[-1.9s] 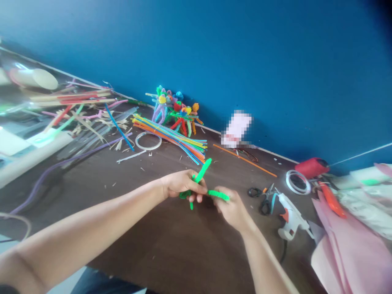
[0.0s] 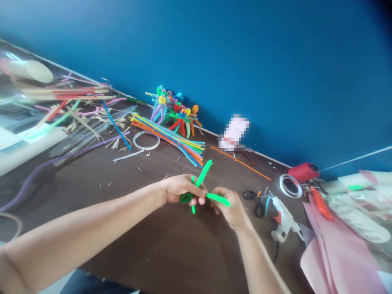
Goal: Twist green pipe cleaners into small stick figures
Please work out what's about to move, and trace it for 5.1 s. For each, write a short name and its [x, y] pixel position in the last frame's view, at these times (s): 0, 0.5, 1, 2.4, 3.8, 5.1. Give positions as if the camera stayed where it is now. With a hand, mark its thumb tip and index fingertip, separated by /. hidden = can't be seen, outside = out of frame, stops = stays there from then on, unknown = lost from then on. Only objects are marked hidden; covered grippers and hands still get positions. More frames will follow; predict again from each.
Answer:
green pipe cleaner stick figure: [198, 188] [201, 188] [198, 186] [199, 181] [198, 180] [200, 183]
left hand: [208, 195]/[205, 197] [204, 192]/[202, 196] [209, 187]/[205, 191] [206, 185]/[204, 190] [208, 181]/[204, 185] [210, 185]/[205, 189]
right hand: [208, 196]/[210, 202] [210, 196]/[205, 197] [210, 194]/[205, 201] [211, 197]/[206, 188] [213, 196]/[206, 185] [211, 197]/[203, 192]

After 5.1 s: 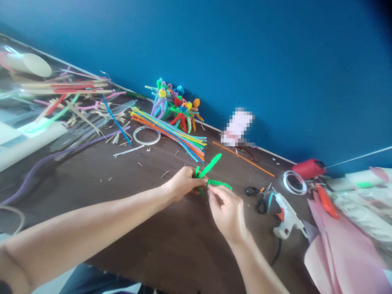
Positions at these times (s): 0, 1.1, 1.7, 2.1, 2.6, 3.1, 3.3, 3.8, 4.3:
green pipe cleaner stick figure: [201, 179] [207, 182] [207, 178] [205, 182] [205, 183] [207, 186] [207, 185] [205, 181] [209, 187]
left hand: [211, 181]/[206, 184] [214, 188]/[211, 186] [212, 181]/[207, 185] [207, 183]/[204, 190] [210, 187]/[205, 190] [210, 189]/[204, 193] [210, 188]/[203, 192] [210, 185]/[205, 189] [211, 190]/[206, 195]
right hand: [212, 193]/[205, 188] [212, 188]/[211, 192] [213, 186]/[212, 189] [218, 191]/[210, 188] [210, 190]/[211, 201] [226, 182]/[212, 193] [214, 195]/[210, 194] [215, 189]/[212, 191] [215, 188]/[212, 193]

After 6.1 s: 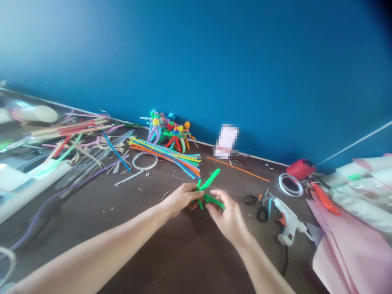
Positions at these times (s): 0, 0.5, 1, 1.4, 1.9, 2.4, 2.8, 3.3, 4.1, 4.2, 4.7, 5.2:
green pipe cleaner stick figure: [203, 194] [203, 195] [204, 195] [203, 196] [202, 198] [201, 198] [201, 197] [201, 198] [200, 194] [201, 194] [206, 203] [206, 197]
right hand: [210, 204]/[211, 194] [215, 201]/[210, 199] [211, 199]/[212, 199] [210, 203]/[210, 200] [210, 203]/[208, 203] [209, 206]/[205, 206] [209, 204]/[206, 204] [209, 204]/[206, 204] [211, 199]/[211, 202] stops

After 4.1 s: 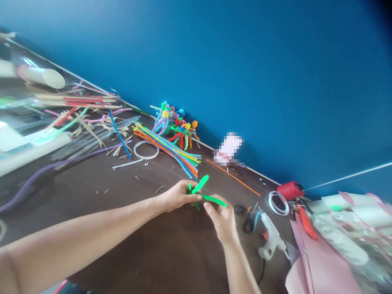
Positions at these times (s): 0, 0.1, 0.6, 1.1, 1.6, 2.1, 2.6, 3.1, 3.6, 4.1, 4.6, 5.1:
green pipe cleaner stick figure: [197, 194] [198, 194] [201, 205] [202, 199] [198, 198] [201, 199] [197, 191] [202, 198] [201, 201] [201, 199] stops
white hot glue gun: [273, 238] [273, 238] [273, 238] [273, 238] [273, 238] [273, 238] [273, 238] [279, 219] [241, 208] [271, 232] [274, 240] [274, 240]
left hand: [205, 198]/[199, 198] [204, 200]/[198, 199] [203, 202]/[204, 203] [203, 201]/[201, 201] [204, 200]/[200, 204] [206, 203]/[203, 206] [204, 194]/[202, 194] [204, 203]/[202, 207] [204, 207]/[200, 209] [203, 203]/[202, 205] [206, 203]/[202, 206] [205, 201]/[201, 201]
right hand: [206, 202]/[206, 204] [207, 201]/[206, 204] [207, 201]/[204, 205] [208, 201]/[207, 203] [206, 203]/[203, 203] [206, 203]/[206, 202] [275, 227]/[277, 232] [272, 234]/[277, 227] [245, 225]/[247, 216] [270, 228]/[276, 225] [211, 204]/[207, 205] [209, 205]/[206, 204]

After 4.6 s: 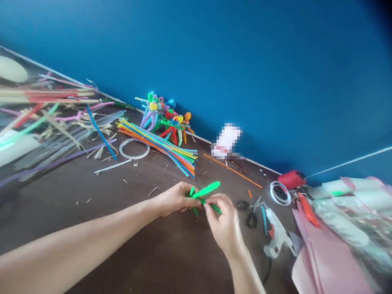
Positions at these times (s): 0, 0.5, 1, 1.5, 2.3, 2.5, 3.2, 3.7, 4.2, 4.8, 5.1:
green pipe cleaner stick figure: [198, 198] [198, 196] [197, 195] [197, 195] [197, 197] [197, 195] [196, 193] [186, 185] [182, 186] [178, 163] [176, 169]
long green pipe cleaner: hidden hidden hidden hidden hidden hidden hidden hidden hidden [224, 163] [228, 177]
left hand: [205, 203]/[201, 206] [204, 201]/[200, 201] [204, 200]/[199, 200] [202, 201]/[198, 200] [202, 202]/[195, 209] [201, 203]/[199, 210] [199, 199]/[200, 205] [192, 184]/[193, 188] [186, 185]/[190, 188] [175, 159]/[176, 161] [176, 166]/[180, 168]
right hand: [210, 204]/[207, 205] [209, 205]/[206, 204] [207, 204]/[205, 202] [206, 204]/[203, 203] [205, 204]/[202, 204] [205, 205]/[201, 206] [205, 205]/[200, 198] [216, 179]/[215, 179] [189, 159]/[188, 160] [249, 167]/[243, 163] unknown

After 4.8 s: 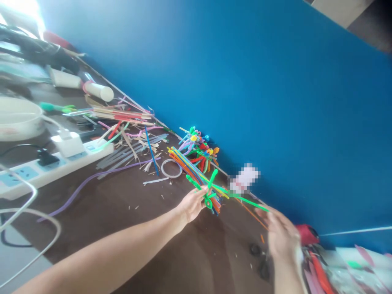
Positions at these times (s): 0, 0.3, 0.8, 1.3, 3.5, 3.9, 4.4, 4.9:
green pipe cleaner stick figure: [209, 192] [210, 198] [210, 233] [214, 212] [215, 214] [219, 228] [219, 228] [219, 223]
white hot glue gun: [292, 293] [292, 293] [292, 293] [292, 293] [290, 284] [258, 240] [276, 248] [282, 273]
long green pipe cleaner: [248, 202] [249, 216] [252, 241] [265, 242] [232, 290] [217, 291] [217, 292] [219, 285]
bundle of multicolored pipe cleaners: [194, 173] [194, 173] [195, 171] [181, 168] stops
left hand: [208, 188]/[207, 189] [211, 196]/[212, 198] [214, 233]/[214, 241] [222, 214]/[219, 217] [220, 218]/[217, 217] [224, 237]/[222, 237] [225, 236]/[222, 236] [226, 232]/[223, 230]

